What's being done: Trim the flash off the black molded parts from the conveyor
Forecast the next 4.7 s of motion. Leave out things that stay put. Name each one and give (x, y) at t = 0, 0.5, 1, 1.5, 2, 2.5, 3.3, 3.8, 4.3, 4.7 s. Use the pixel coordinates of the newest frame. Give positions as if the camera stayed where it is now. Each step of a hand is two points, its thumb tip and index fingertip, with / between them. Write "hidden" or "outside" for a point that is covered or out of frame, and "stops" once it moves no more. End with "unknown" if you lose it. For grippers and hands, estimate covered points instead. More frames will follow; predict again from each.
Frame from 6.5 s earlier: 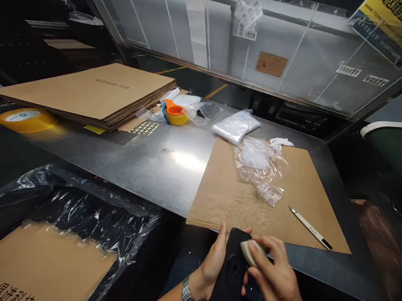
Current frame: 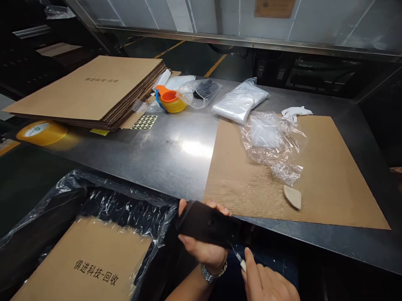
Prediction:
black molded plastic shell: (207, 225) (207, 226) (218, 219) (227, 221) (233, 224) (235, 226) (238, 228) (234, 223) (231, 224) (231, 226)
cream utility knife: hidden hidden hidden (258, 263) (267, 247) (257, 251) (258, 249) (271, 247) (263, 265) (262, 266)
left hand: (180, 233)/(183, 202) (182, 233)/(181, 207) (194, 215)/(199, 192) (208, 205)/(215, 188) (218, 202)/(228, 191) (221, 205)/(227, 191) (224, 207)/(230, 193) (223, 200)/(243, 209) (216, 202)/(224, 188) (214, 205)/(222, 188)

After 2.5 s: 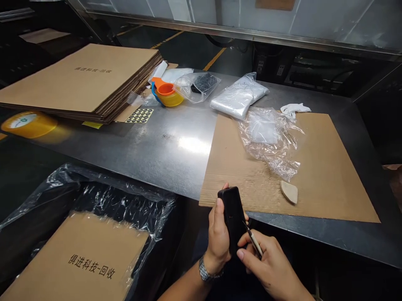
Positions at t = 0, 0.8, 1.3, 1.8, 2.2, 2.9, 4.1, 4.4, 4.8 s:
cream utility knife: (254, 242) (255, 241) (268, 239) (260, 256) (259, 257) (260, 253) (261, 257) (267, 277) (317, 189)
left hand: (219, 199)/(225, 186) (222, 200)/(228, 188) (221, 194)/(241, 203) (214, 196)/(223, 183) (213, 198)/(220, 182) (217, 197)/(222, 183) (224, 200)/(229, 183) (219, 193)/(227, 179) (229, 193)/(248, 205)
right hand: (239, 251)/(238, 252) (239, 249)/(239, 255) (269, 242)/(258, 237) (266, 265)/(259, 246) (266, 265)/(259, 247) (267, 261)/(261, 242) (259, 254)/(263, 276) (261, 256)/(258, 286) (319, 194)/(318, 186)

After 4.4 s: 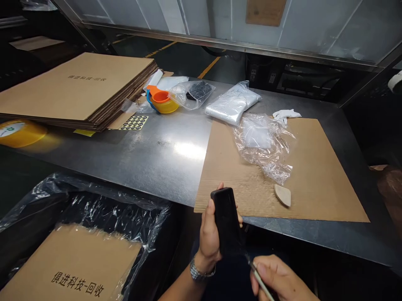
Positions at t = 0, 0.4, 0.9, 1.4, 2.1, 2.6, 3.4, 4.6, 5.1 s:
black molded plastic shell: (227, 222) (231, 223) (237, 225) (241, 230) (246, 253) (246, 249) (240, 236) (245, 227) (241, 233)
cream utility knife: (261, 282) (309, 191) (315, 201) (315, 201) (315, 201) (315, 201) (315, 201) (315, 201) (310, 199)
left hand: (212, 199)/(221, 185) (223, 199)/(242, 210) (232, 199)/(249, 211) (238, 204)/(248, 215) (243, 215)/(264, 247) (242, 213)/(262, 232) (233, 203)/(250, 215) (233, 205)/(240, 199) (239, 224)/(235, 201)
right hand: (255, 261)/(252, 292) (311, 196)/(310, 189) (274, 199)/(273, 187) (232, 267)/(239, 255) (253, 218)/(245, 216) (263, 207)/(255, 202) (246, 264)/(250, 215) (268, 262)/(264, 242) (305, 198)/(301, 189)

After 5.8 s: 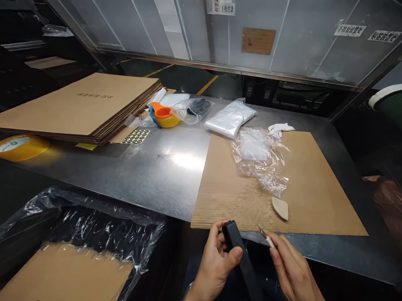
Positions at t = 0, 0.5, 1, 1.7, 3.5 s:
black molded plastic shell: (240, 256) (239, 259) (239, 233) (248, 214) (256, 202)
cream utility knife: (269, 242) (281, 227) (304, 206) stops
left hand: (241, 248)/(229, 225) (235, 241)/(232, 224) (225, 220)/(231, 216) (242, 232)/(247, 239) unknown
right hand: (272, 251)/(262, 235) (283, 236)/(277, 221) (302, 206)/(303, 199) (259, 201)/(258, 195) (263, 163)/(267, 169)

